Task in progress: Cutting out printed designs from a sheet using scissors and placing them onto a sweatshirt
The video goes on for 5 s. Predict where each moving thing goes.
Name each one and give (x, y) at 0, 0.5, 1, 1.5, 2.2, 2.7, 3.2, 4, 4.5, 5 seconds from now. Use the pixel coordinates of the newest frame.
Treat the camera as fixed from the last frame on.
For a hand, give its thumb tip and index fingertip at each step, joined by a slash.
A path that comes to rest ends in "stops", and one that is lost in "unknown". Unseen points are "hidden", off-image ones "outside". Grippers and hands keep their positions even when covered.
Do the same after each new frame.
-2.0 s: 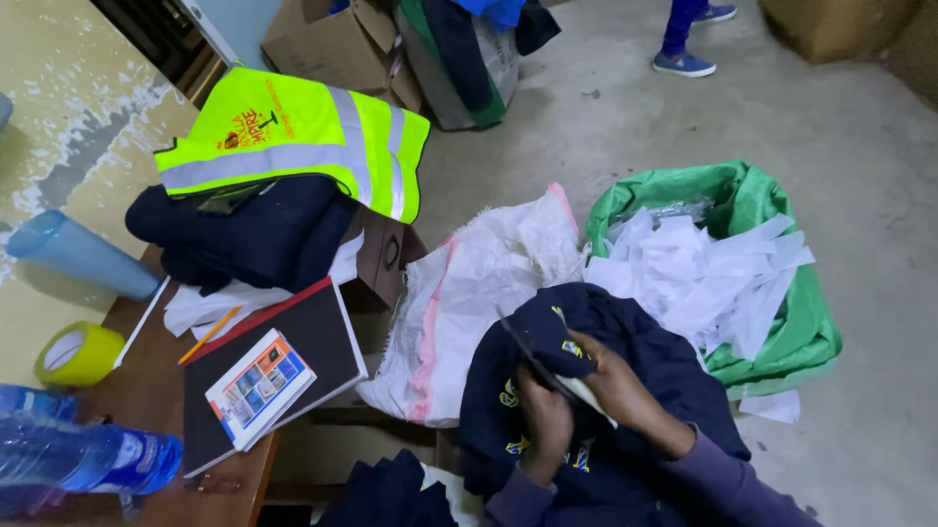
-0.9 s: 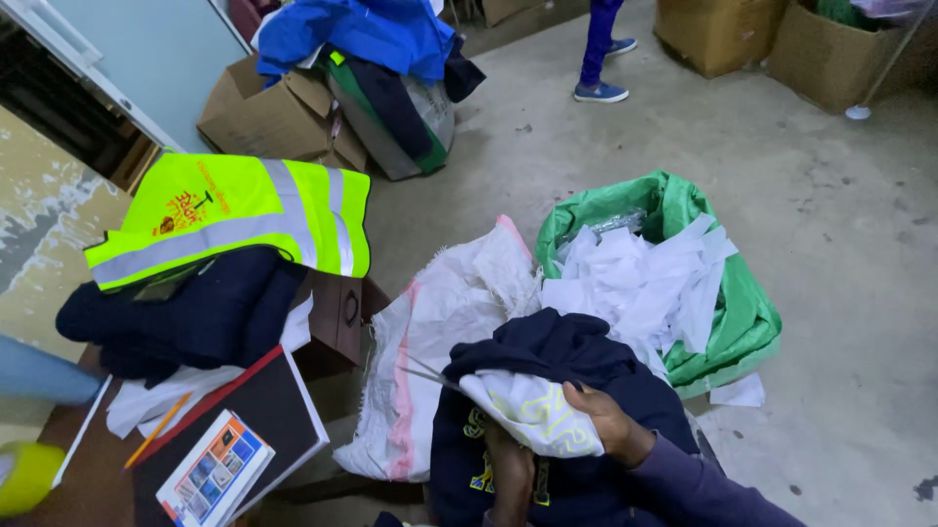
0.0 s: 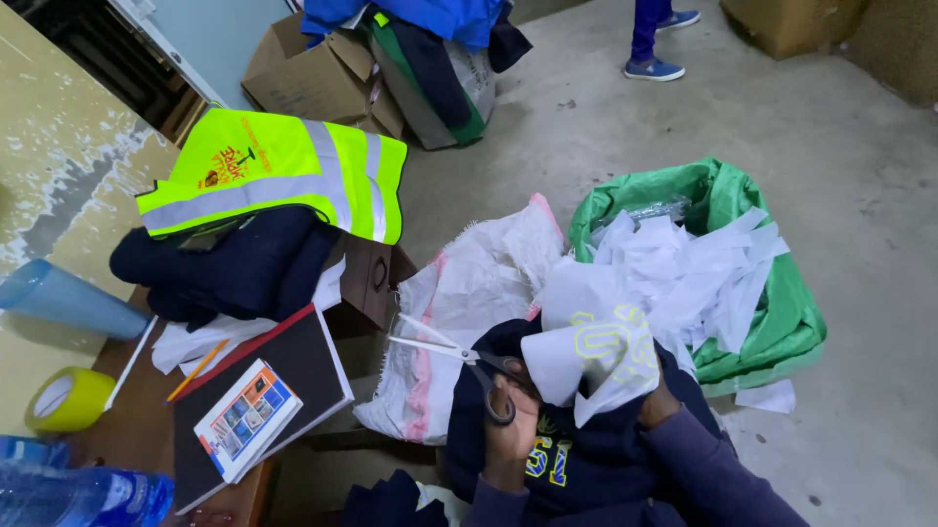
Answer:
black-handled scissors: (466, 357) (466, 364) (480, 400) (527, 398) (459, 345) (466, 367) (498, 378) (506, 362) (521, 363) (470, 357)
navy embroidered garment with white backing: (598, 359) (570, 374) (560, 380) (574, 385) (574, 364) (579, 376) (575, 386) (576, 391) (584, 393) (600, 382)
left hand: (511, 380)/(519, 366) (522, 404)/(530, 378) (525, 426)/(518, 418) (586, 454)/(589, 426) (519, 375)/(509, 350) (524, 398)/(513, 373) (529, 399)/(523, 383) (539, 387)/(514, 368) (542, 390)/(518, 369) (473, 392)/(455, 377)
right hand: (617, 314)/(590, 312) (620, 312)/(619, 335) (607, 378)/(594, 369) (623, 363)/(589, 373) (613, 409)/(598, 369) (627, 376)/(628, 366) (634, 395)/(630, 389) (591, 364)/(589, 355) (614, 363)/(608, 363) (661, 349)/(656, 356)

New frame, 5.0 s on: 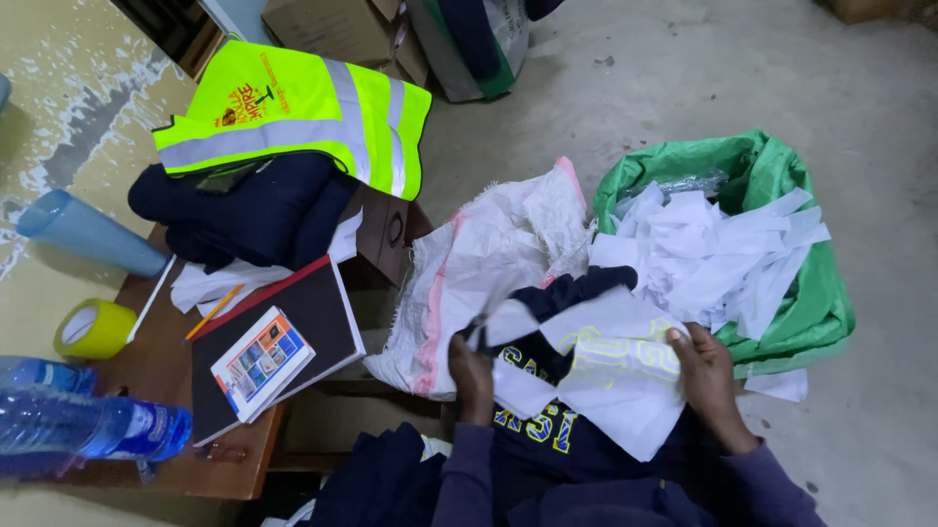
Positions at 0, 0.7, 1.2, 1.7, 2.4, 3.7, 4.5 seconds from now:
black-handled scissors: (481, 322) (574, 328) (579, 324) (590, 321) (629, 326) (538, 306) (532, 344)
navy embroidered garment with white backing: (613, 359) (618, 360) (619, 366) (626, 366) (615, 347) (633, 351) (622, 368)
white backing strip: hidden hidden (609, 350) (623, 351) (628, 399) (707, 254) hidden
left hand: (481, 357)/(464, 341) (611, 355)/(604, 348) (613, 360)/(603, 346) (611, 361)/(603, 352) (614, 365)/(606, 356) (576, 338)/(565, 336) (568, 387)/(566, 377)
right hand: (681, 331)/(674, 338) (635, 354)/(635, 349) (642, 350)/(642, 346) (650, 354)/(648, 349) (660, 358)/(655, 360) (706, 260)/(708, 263) (676, 429)/(638, 387)

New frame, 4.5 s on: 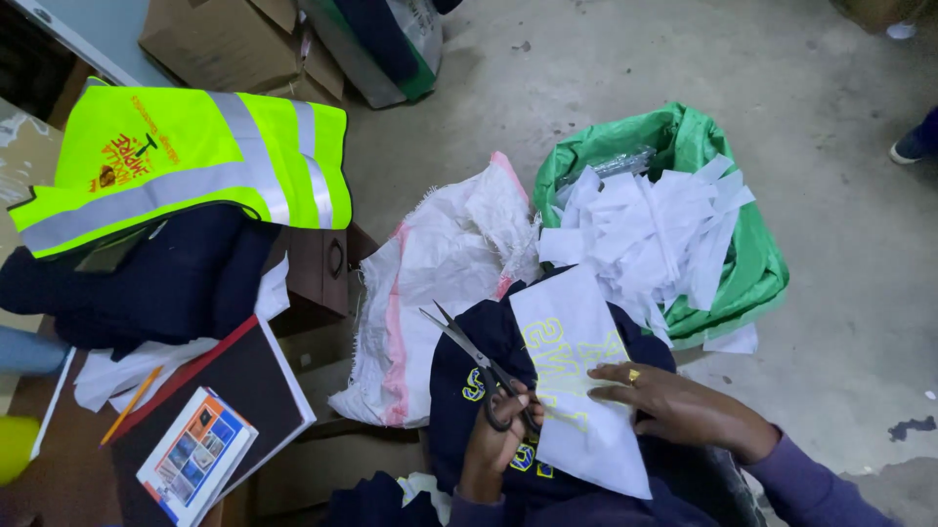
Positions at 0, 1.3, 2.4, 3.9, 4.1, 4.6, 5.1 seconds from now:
black-handled scissors: (485, 365) (491, 371) (442, 320) (528, 407) (531, 407) (528, 396) (500, 406)
navy embroidered garment with white backing: (575, 373) (544, 342) (549, 351) (549, 353) (550, 351) stops
white backing strip: hidden hidden hidden (552, 353) (552, 360) (553, 360) (528, 395)
left hand: (527, 401)/(524, 391) (527, 357)/(503, 361) (481, 338)/(458, 332) (541, 463)/(534, 458) (545, 458)/(531, 451) (545, 459)/(533, 457) (535, 458)/(544, 459)
right hand: (634, 425)/(592, 393) (535, 316)/(563, 329) (550, 380)/(562, 400) (545, 400)/(543, 418) (547, 409)/(536, 389) (547, 410)/(539, 397) (535, 430)/(531, 432)

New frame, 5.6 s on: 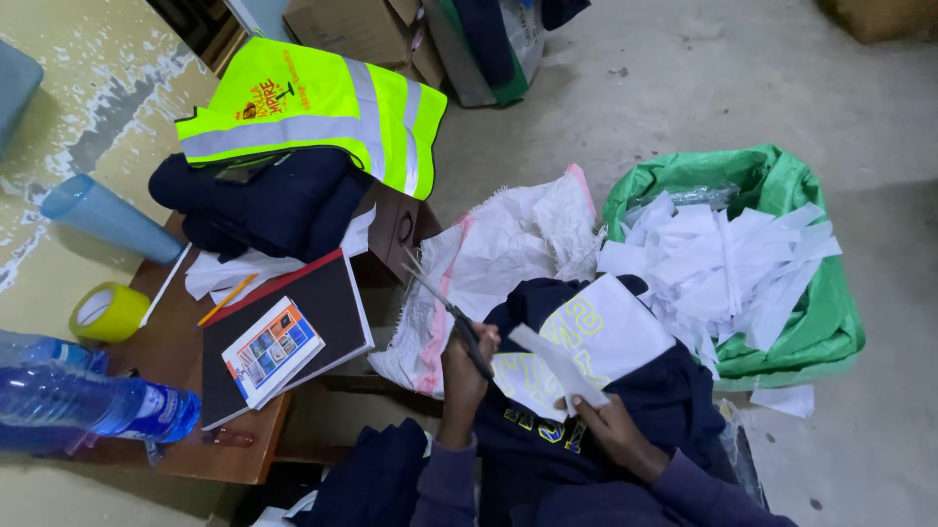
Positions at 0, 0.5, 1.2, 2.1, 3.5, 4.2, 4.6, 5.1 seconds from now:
black-handled scissors: (454, 313) (588, 280) (429, 318) (514, 360) (573, 423) (572, 397) (569, 398) (552, 374)
navy embroidered garment with white backing: (583, 346) (592, 358) (569, 317) (572, 336) (633, 304) (611, 323) (605, 323) (601, 325)
white backing strip: (560, 366) (584, 370) hidden hidden hidden hidden hidden hidden
short white backing offcut: hidden hidden hidden hidden hidden (619, 338) (612, 349) (581, 366)
left hand: (493, 333)/(491, 334) (591, 314)/(588, 298) (482, 323)/(479, 315) (555, 397)/(545, 372) (544, 480)/(538, 472) (556, 455)/(544, 439) (560, 453)/(561, 450) (565, 431)/(572, 433)
right hand: (574, 400)/(559, 407) (603, 394)/(602, 421) (678, 296)/(662, 311) (610, 298)/(615, 303) (648, 337)/(636, 324) (601, 374)/(587, 369) (588, 388)/(574, 380) (569, 407)/(567, 412)

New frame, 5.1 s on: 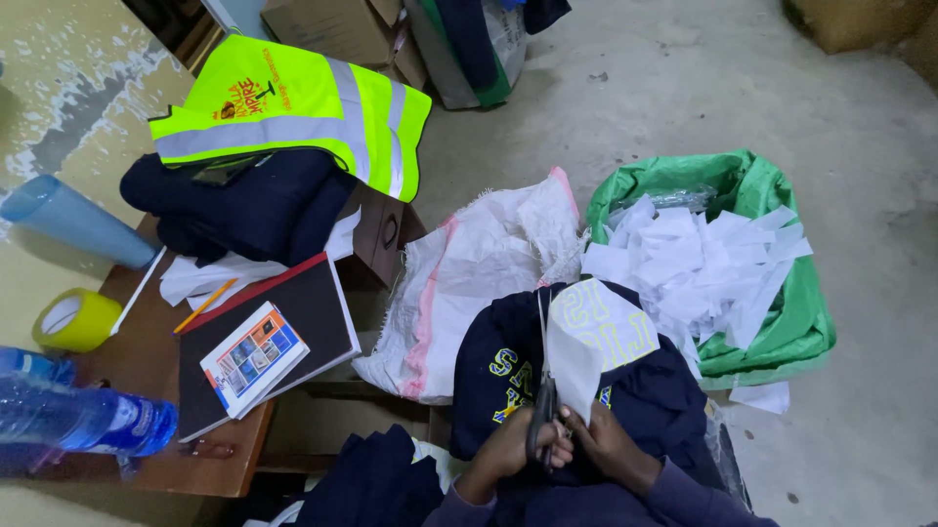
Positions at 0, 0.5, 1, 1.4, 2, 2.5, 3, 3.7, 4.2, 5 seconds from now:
black-handled scissors: (545, 378) (479, 316) (505, 315) (489, 279) (241, 525) (348, 424) (299, 466) (499, 384) (510, 322) (450, 288)
navy embroidered garment with white backing: (598, 328) (582, 336) (582, 324) (586, 258) (307, 453) (337, 489) (348, 463) (372, 430) stops
navy embroidered garment with white backing: (516, 392) (516, 392) (516, 392) (516, 392) (538, 411) (540, 409) (547, 390) (566, 384) (552, 364) (585, 327)
short white backing offcut: (575, 369) (608, 338) (643, 254) hidden hidden hidden hidden hidden hidden hidden
left hand: (560, 434)/(567, 437) (505, 340)/(506, 349) (526, 344)/(515, 337) (531, 309)/(505, 304) (292, 496)/(241, 506) (350, 462)/(331, 458) (310, 490)/(288, 498) (517, 408)/(500, 400) (529, 356)/(517, 348) (515, 335)/(499, 319)
right hand: (564, 410)/(561, 416) (600, 370)/(588, 372) (643, 266)/(646, 271) (573, 266)/(570, 248) (533, 357)/(524, 349) (554, 386)/(561, 377) (561, 389)/(573, 391) (539, 465)/(516, 457) (646, 335)/(646, 345) (575, 375)/(555, 375)

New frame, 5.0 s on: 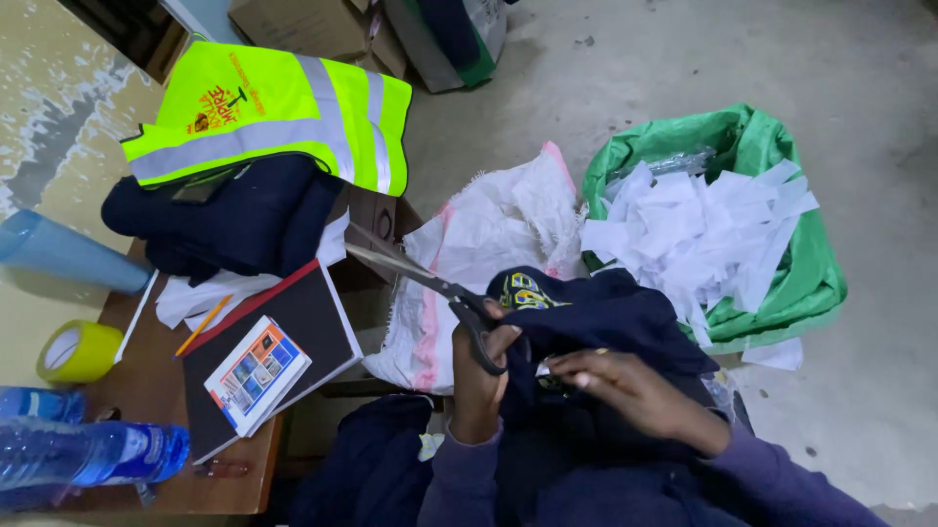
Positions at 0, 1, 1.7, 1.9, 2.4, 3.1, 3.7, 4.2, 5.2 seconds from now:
black-handled scissors: (447, 290) (578, 357) (583, 373) (587, 378) (605, 391) (480, 303) (521, 308) (577, 355) (561, 317)
navy embroidered garment with white backing: (586, 329) (591, 339) (589, 344) (591, 346) (604, 347) (588, 354) (566, 346) (585, 331) (567, 342)
left hand: (519, 331)/(500, 317) (600, 425)/(588, 406) (602, 440)/(583, 423) (602, 446)/(588, 427) (612, 453)/(599, 434) (511, 337)/(496, 328) (563, 342)/(557, 333) (561, 367)/(554, 345) (565, 357)/(556, 353)
right hand: (584, 367)/(564, 368) (642, 324)/(641, 325) (688, 405)/(675, 391) (690, 408)/(673, 392) (630, 356)/(603, 337) (660, 376)/(654, 369) (586, 316)/(569, 296) (732, 242)/(721, 246) (581, 341)/(582, 318)

